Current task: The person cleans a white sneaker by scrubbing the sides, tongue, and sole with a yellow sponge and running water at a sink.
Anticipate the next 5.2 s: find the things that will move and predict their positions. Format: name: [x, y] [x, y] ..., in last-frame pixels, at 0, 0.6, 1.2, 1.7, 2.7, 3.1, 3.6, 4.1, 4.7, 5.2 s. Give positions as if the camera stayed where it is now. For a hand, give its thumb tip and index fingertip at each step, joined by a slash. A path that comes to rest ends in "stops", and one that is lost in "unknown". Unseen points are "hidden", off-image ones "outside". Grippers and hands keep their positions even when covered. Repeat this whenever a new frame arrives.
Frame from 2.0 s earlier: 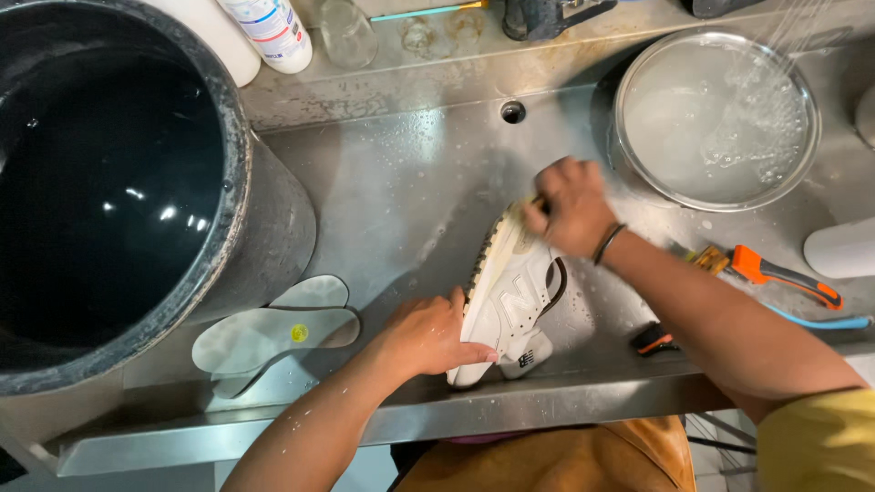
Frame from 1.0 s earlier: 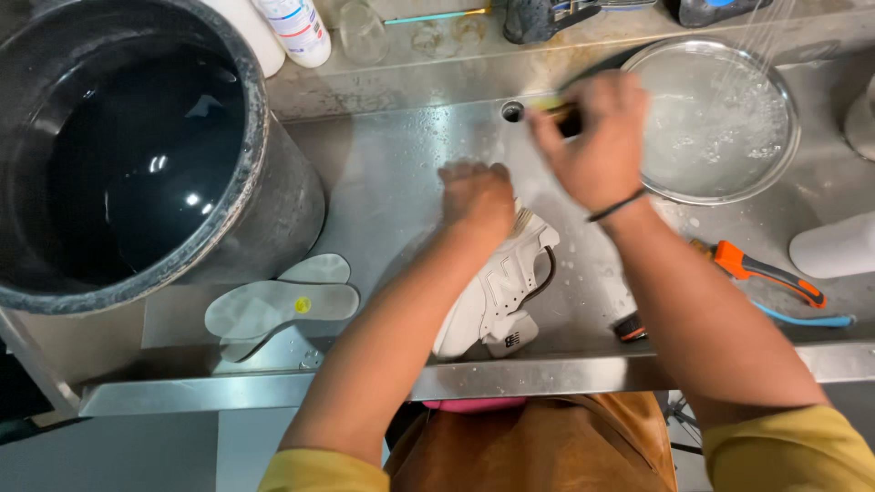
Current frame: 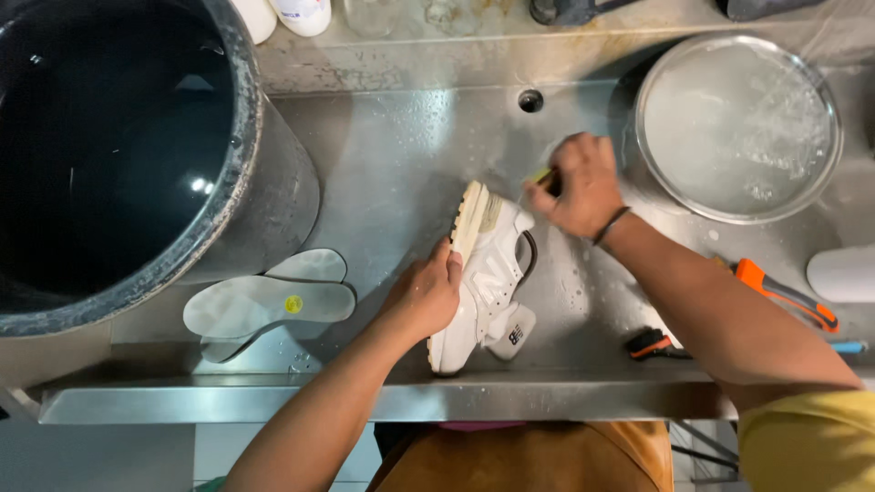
white New Balance sneaker: [481, 276] [474, 284] [481, 273] [493, 277] [486, 287] [496, 279] [496, 283] [478, 301] [494, 285] [476, 289]
wooden scrub brush with yellow bristles: [547, 180] [508, 248] [504, 296] [706, 144] [514, 286] [553, 206] [642, 159] [493, 276] [539, 191] [501, 255]
left hand: [457, 251]/[448, 244] [460, 252]/[457, 241] [467, 252]/[459, 244] [465, 253]/[460, 271] [476, 255]/[474, 253] [474, 252]/[468, 247] [479, 253]/[472, 248] [476, 244]/[477, 247] stops
right hand: [521, 210]/[546, 185] [500, 262]/[517, 235] [498, 289]/[512, 260] [670, 137]/[703, 152] [515, 301]/[531, 265] [539, 231]/[567, 205] [621, 164]/[644, 155] [490, 266]/[502, 236] [519, 207]/[543, 190] [500, 258]/[520, 234]

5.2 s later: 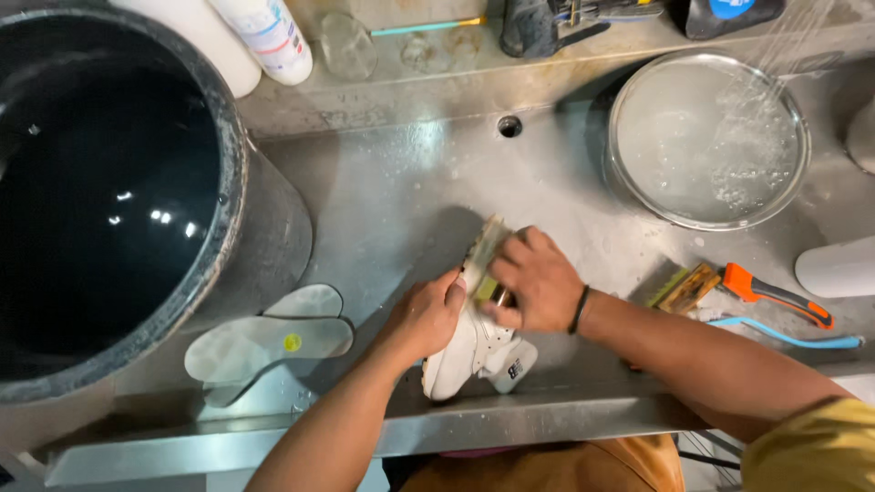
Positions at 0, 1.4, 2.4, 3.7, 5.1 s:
white New Balance sneaker: [470, 321] [478, 302] [481, 307] [489, 317] [480, 320]
wooden scrub brush with yellow bristles: [492, 284] [538, 232] [512, 237] [513, 275] [499, 292]
left hand: [461, 283]/[464, 283] [451, 281]/[449, 276] [457, 283]/[456, 279] [472, 281]/[464, 258] [464, 264]/[464, 265]
right hand: [492, 288]/[508, 262] [514, 257]/[539, 232] [504, 257]/[528, 232] [519, 326]/[509, 269] [499, 342]/[497, 263]

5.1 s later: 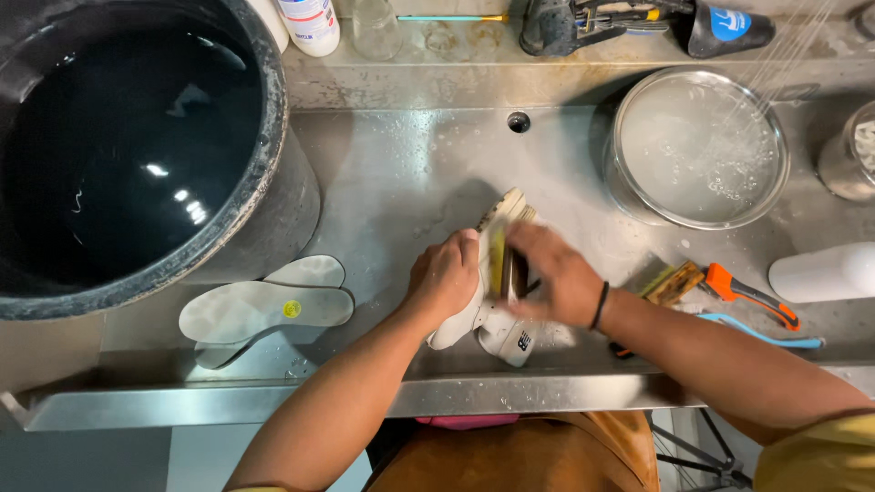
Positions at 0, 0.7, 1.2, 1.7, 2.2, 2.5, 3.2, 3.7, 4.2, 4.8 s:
white New Balance sneaker: [483, 290] [489, 288] [503, 276] [507, 272] [503, 281] [500, 281] [505, 276] [481, 298] [485, 290] [488, 287]
wooden scrub brush with yellow bristles: [507, 260] [525, 253] [578, 256] [605, 183] [548, 240] [550, 278] [686, 144] [524, 238] [537, 224] [545, 245]
left hand: [475, 233]/[471, 239] [482, 243]/[473, 240] [492, 238]/[474, 240] [495, 244]/[477, 236] [492, 251]/[476, 238] [494, 252]/[478, 239] [488, 246]/[480, 236] [476, 266]/[460, 260] [472, 266]/[452, 265] [475, 263]/[457, 259]
right hand: [502, 308]/[509, 231] [517, 297]/[525, 244] [581, 289]/[577, 231] [584, 232]/[613, 163] [547, 278]/[554, 209] [550, 309]/[542, 244] [642, 157]/[706, 128] [515, 254]/[535, 212] [526, 237]/[538, 209] [535, 259]/[550, 237]

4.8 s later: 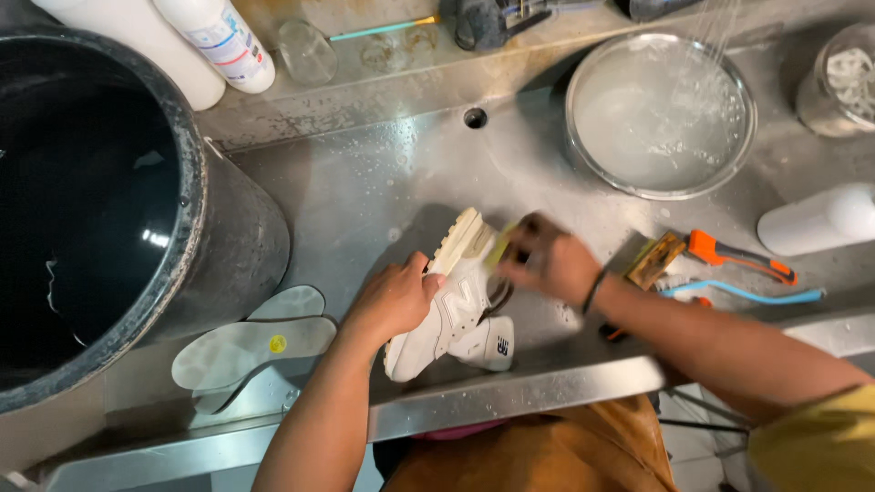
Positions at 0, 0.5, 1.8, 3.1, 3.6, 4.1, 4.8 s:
white New Balance sneaker: [454, 301] [450, 301] [455, 298] [450, 301] [459, 298] [487, 291] [421, 294]
wooden scrub brush with yellow bristles: [509, 246] [509, 252] [484, 269] [476, 285] [498, 209] [651, 120] [502, 243]
left hand: [434, 280]/[421, 277] [429, 275]/[417, 272] [477, 325]/[442, 236] [465, 326]/[446, 238] [467, 327]/[446, 239] [488, 304]/[469, 247] [445, 314]/[441, 240]
right hand: [500, 263]/[514, 236] [495, 287]/[505, 245] [481, 287]/[481, 242] [487, 311]/[469, 264] [484, 282]/[483, 225] [625, 161]/[664, 95] [516, 255]/[509, 206]

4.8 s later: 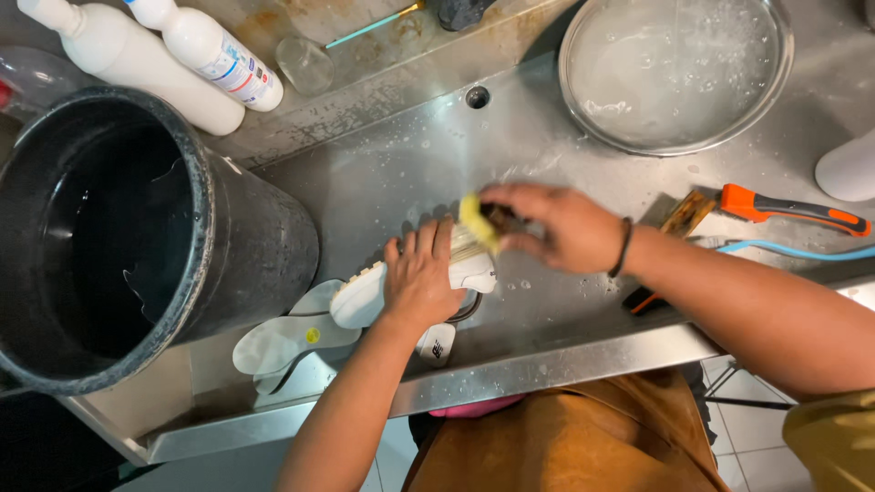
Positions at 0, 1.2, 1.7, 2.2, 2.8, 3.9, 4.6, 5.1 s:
white New Balance sneaker: [432, 277] [451, 247] [447, 242] [432, 244] [443, 255] [418, 243] [429, 236] [397, 230]
wooden scrub brush with yellow bristles: [488, 221] [499, 245] [579, 143] [444, 204] [513, 197] [609, 99] [443, 243] [482, 215]
left hand: [459, 295]/[447, 223] [443, 266]/[438, 197] [430, 256]/[432, 198] [420, 236]/[412, 185] [447, 262]/[438, 200] [417, 250]/[361, 193] [435, 238]/[392, 179] [397, 245]/[348, 181]
right hand: [505, 232]/[489, 184] [528, 247]/[494, 247] [615, 144]/[577, 132] [481, 211]/[440, 196] [524, 199]/[502, 176] [607, 121]/[591, 83] [479, 248]/[445, 244] [499, 230]/[476, 224]

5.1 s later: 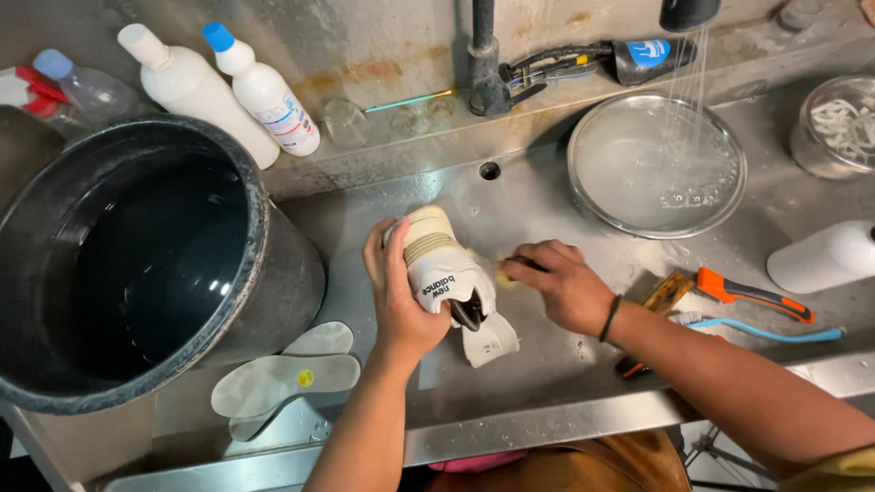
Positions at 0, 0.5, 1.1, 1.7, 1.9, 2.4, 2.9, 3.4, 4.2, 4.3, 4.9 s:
white New Balance sneaker: [446, 273] [450, 278] [463, 286] [458, 269] [465, 280] [462, 288] [446, 273] [455, 282] [450, 273] stops
wooden scrub brush with yellow bristles: [514, 269] [546, 221] [468, 252] [516, 257] [465, 263] [627, 202] [485, 276] [506, 278] [630, 180] [616, 173] [523, 261]
left hand: [438, 287]/[414, 224] [441, 289]/[434, 239] [442, 301]/[451, 224] [424, 285]/[433, 220] [438, 284]/[447, 224] [433, 286]/[442, 235] [411, 289]/[420, 220] [418, 283]/[425, 222] [402, 296]/[426, 230] [404, 305]/[428, 229] [480, 337]/[412, 214]
right hand: [529, 284]/[507, 277] [562, 229]/[547, 212] [492, 270]/[477, 239] [520, 266]/[501, 243] [494, 288]/[473, 263] [638, 199]/[620, 171] [507, 293]/[488, 269] [520, 284]/[501, 260] [631, 189]/[625, 162] [614, 186]/[610, 152] [525, 280]/[507, 253]

